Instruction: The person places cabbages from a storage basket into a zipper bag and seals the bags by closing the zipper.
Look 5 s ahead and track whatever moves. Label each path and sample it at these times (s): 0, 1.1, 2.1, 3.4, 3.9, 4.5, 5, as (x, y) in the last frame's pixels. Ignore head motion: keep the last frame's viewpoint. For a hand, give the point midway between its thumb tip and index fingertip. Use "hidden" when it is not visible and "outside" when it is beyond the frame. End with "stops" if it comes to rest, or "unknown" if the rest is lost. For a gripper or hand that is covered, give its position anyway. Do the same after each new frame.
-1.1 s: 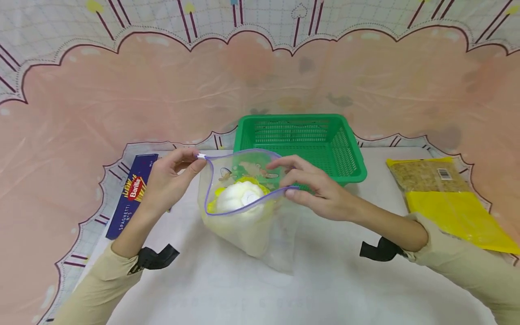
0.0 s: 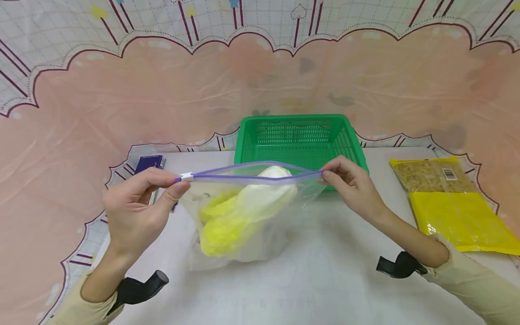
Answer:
clear zipper bag of cabbages: (244, 213) (246, 231) (252, 234) (246, 246) (239, 251) (235, 248) (231, 251)
left hand: (180, 184) (218, 194) (224, 206) (197, 230) (189, 238) (200, 219) (195, 220)
right hand: (318, 174) (229, 195) (238, 207) (254, 216) (250, 219) (248, 211) (265, 222)

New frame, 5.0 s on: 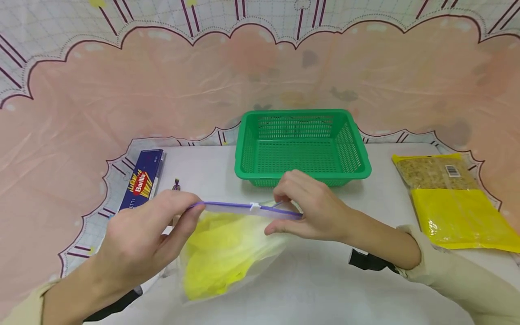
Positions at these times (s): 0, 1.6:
right hand: (266, 218) (240, 211)

